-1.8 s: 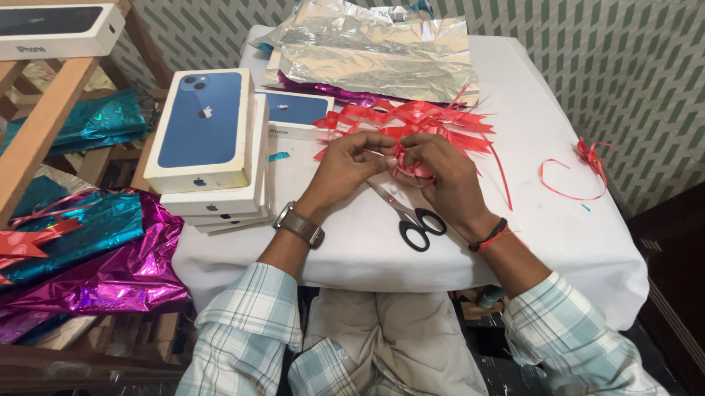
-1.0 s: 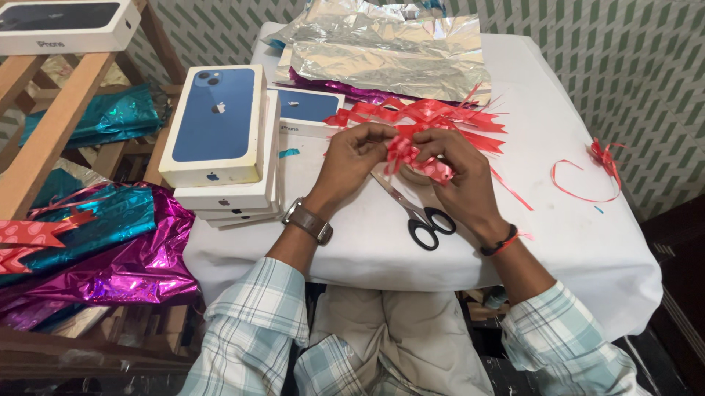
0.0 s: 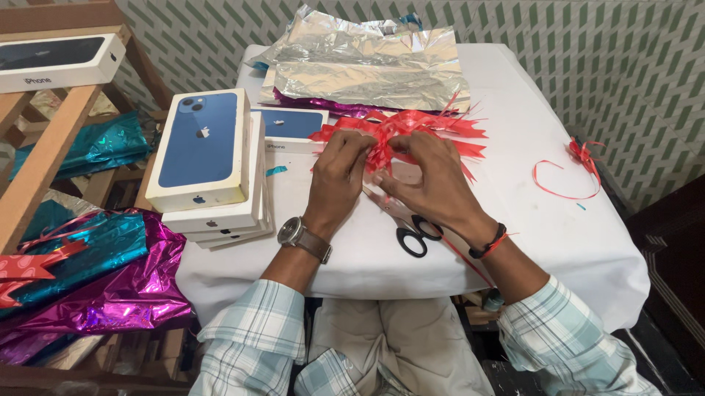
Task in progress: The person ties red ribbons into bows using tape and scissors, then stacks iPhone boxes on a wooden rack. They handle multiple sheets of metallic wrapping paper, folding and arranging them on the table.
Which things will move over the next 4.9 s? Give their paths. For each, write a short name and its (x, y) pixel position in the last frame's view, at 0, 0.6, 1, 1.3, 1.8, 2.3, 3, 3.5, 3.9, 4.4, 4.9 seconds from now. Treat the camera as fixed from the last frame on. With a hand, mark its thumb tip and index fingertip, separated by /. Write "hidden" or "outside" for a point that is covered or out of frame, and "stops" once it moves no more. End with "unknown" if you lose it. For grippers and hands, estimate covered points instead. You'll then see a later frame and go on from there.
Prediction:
red heart-patterned ribbon: (382, 148) (391, 144) (428, 141) (428, 132) (407, 123) (427, 125) (438, 125) stops
small plain red ribbon bow: (582, 156) (582, 156) (582, 156) (582, 156) (582, 156) (585, 154) (579, 141) (432, 162) (408, 164) (379, 151) (381, 149)
left hand: (366, 151)/(373, 141) (345, 137)/(349, 132) (337, 134)/(338, 132) (325, 134)/(320, 123) (309, 139)/(305, 135) (314, 138)/(307, 131) (342, 140)/(339, 132) (407, 175)/(399, 152) (389, 162)/(390, 153) (371, 157)/(376, 144) (371, 154)/(375, 152)
right hand: (382, 181)/(395, 149) (430, 173)/(433, 163) (544, 156)/(549, 148) (558, 141)/(554, 139) (491, 114)/(494, 108) (570, 112)/(566, 121) (582, 141)/(578, 138) (435, 166)/(431, 157) (408, 181)/(404, 155) (404, 175)/(405, 135) (378, 177)/(393, 148)

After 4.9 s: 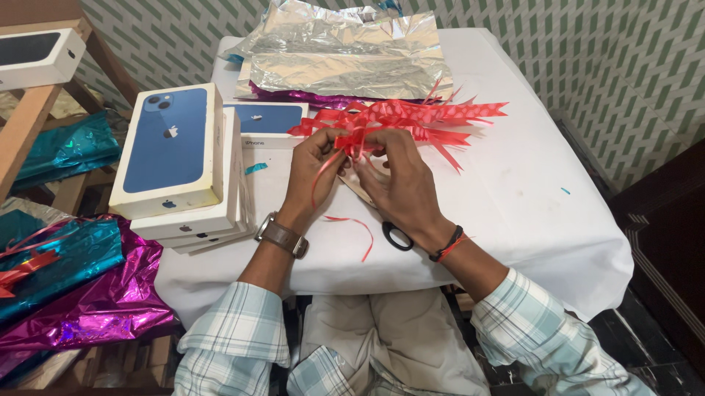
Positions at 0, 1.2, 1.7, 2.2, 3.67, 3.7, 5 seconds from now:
small plain red ribbon bow: (352, 140) (380, 127) hidden hidden hidden hidden hidden
bunch of red ribbons: (391, 121) (391, 121) (368, 126) (360, 125) (384, 62) (381, 67) (50, 300)
left hand: (350, 145)/(353, 143) (316, 130)/(316, 133) (317, 131)/(315, 133) (317, 130)/(304, 122) (350, 115)/(298, 79) (362, 114)/(295, 66) (122, 257)/(119, 234)
right hand: (356, 169)/(369, 138) (458, 122)/(459, 117) (384, 163)/(388, 96) (363, 172)/(353, 92) (373, 45)/(374, 29) (369, 46)/(371, 28) (306, 214)/(292, 166)

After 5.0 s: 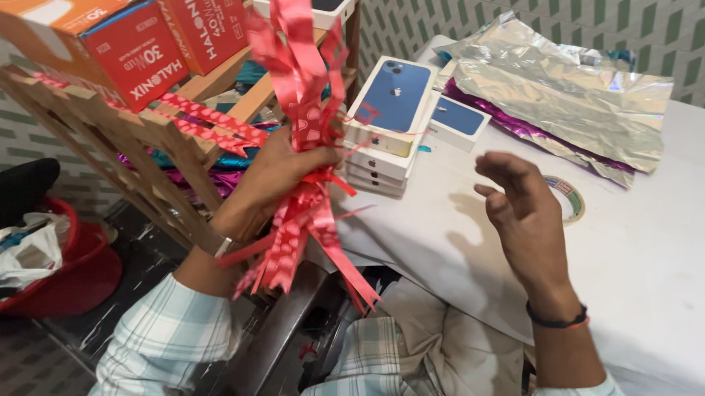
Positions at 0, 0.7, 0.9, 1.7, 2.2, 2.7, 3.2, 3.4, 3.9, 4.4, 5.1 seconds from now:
bunch of red ribbons: (305, 154) (306, 149) (309, 154) (264, 112) (283, 119) (289, 105) stops
roll of clear tape: (560, 200) (560, 200) (560, 200) (538, 167) (533, 133) (533, 133) (533, 133) (533, 133) (533, 133) hidden hidden
blue iPhone box: (392, 99) (392, 99) (392, 99) (392, 99) (392, 99) (392, 99) (388, 88) (410, 88) (413, 70) outside outside
left hand: (337, 155)/(339, 140) (307, 137)/(315, 136) (307, 132)/(315, 132) (292, 111)/(292, 113) (295, 110)/(287, 111) (334, 156)/(318, 136) (379, 127)/(348, 86) (395, 144)/(395, 124) (414, 177)/(381, 122) (398, 182)/(348, 140) (392, 191)/(351, 153)
right hand: (494, 197)/(492, 158) (466, 197)/(478, 181) (477, 204)/(485, 180) (532, 200)/(529, 175) (505, 150)/(500, 127) (485, 134)/(485, 118) (406, 138)/(418, 84) (405, 138)/(426, 62) (429, 106)/(429, 47) (329, 3)/outside (313, 11)/outside

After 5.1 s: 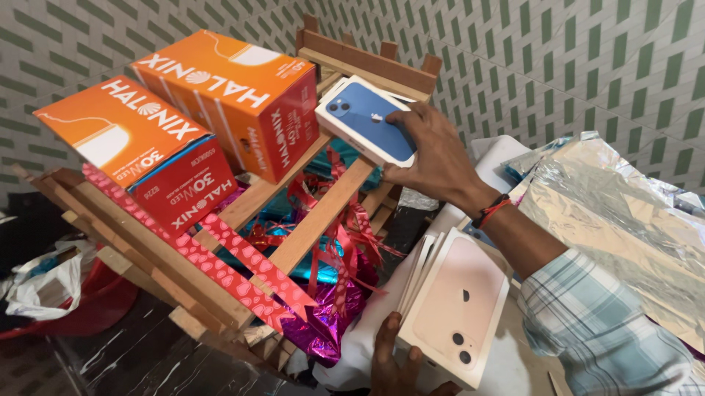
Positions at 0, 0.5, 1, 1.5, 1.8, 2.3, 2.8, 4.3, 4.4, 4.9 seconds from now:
blue iPhone box: (370, 121) (351, 149) (369, 71) (318, 83) (364, 99) (369, 132) (357, 118) (348, 119) stops
pink iPhone box: (460, 303) (460, 303) (460, 303) (460, 303) (460, 303) (460, 303) (460, 303) (510, 332) (515, 339) (522, 279)
left hand: (455, 382)/(416, 348) (464, 378)/(419, 345) (463, 371)/(431, 341) (446, 357)/(436, 336) (470, 378)/(426, 342) (468, 381)/(427, 347) (468, 381)/(430, 345) (452, 374)/(417, 287) (444, 376)/(412, 276) (379, 278)/(377, 222)
right hand: (389, 171)/(392, 117) (382, 196)/(369, 142) (380, 113)/(387, 71) (324, 121)/(318, 80) (388, 127)/(383, 94) (396, 174)/(391, 131) (380, 153)/(381, 114) (510, 331)/(496, 243) (513, 340)/(497, 235) (507, 291)/(508, 211)

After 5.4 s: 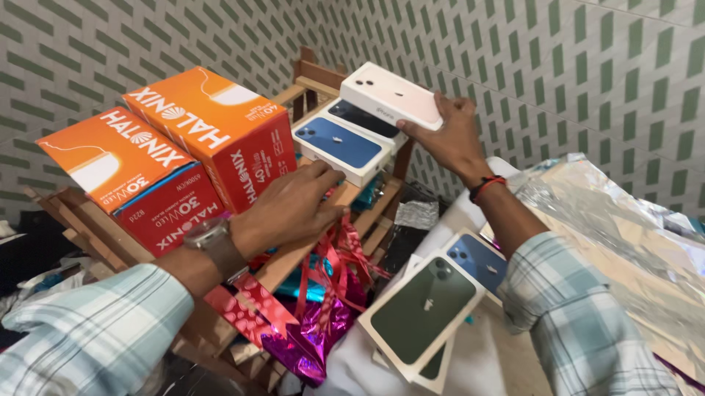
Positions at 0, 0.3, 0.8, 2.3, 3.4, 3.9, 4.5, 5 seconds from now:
pink iPhone box: (394, 97) (363, 91) (379, 107) stops
green iPhone box: (424, 310) (424, 310) (424, 310) (367, 130) (346, 126) (348, 130) (353, 127) (346, 129)
left hand: (342, 212)/(341, 177) (342, 213)/(338, 179) (341, 209)/(338, 182) (333, 167)/(319, 159) (346, 205)/(336, 153) (346, 201)/(332, 147) (348, 206)/(330, 152) (348, 210)/(336, 163)
right hand: (400, 127)/(441, 96) (371, 122)/(408, 93) (420, 180)/(425, 156) (418, 136)/(402, 158) (362, 176)/(408, 126) (358, 184)/(409, 128) (351, 165)/(370, 128) (393, 182)/(409, 152)

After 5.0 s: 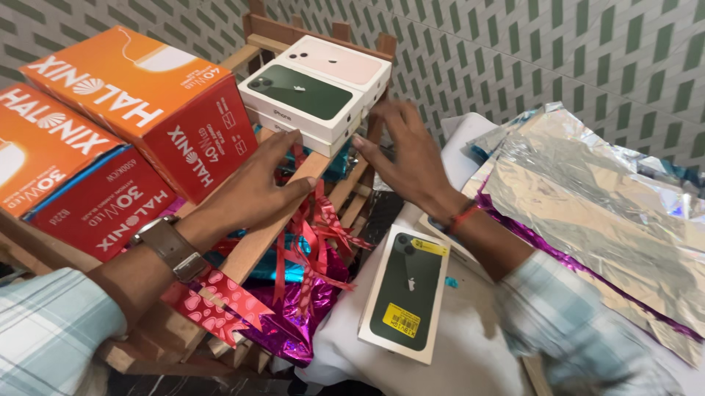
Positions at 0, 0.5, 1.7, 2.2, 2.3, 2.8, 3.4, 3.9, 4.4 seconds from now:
green iPhone box with yellow stickers: (408, 290) (405, 287) (317, 81) (330, 69) (337, 50) (337, 42) (328, 44) (331, 47) hidden
left hand: (311, 184)/(294, 134) (318, 187)/(304, 145) (316, 185)/(302, 156) (317, 190)/(306, 162) (317, 189)/(307, 162) (318, 188)/(306, 161) (320, 189)/(305, 151) (322, 189)/(307, 152) (324, 191)/(310, 157)
right hand: (357, 150)/(372, 115) (381, 329)/(368, 274) (295, 81)/(310, 21) (329, 114)/(363, 58) (346, 92)/(379, 36) (354, 83)/(374, 38) (347, 86)/(364, 43) (403, 88)/(415, 58) (483, 271)/(493, 226)

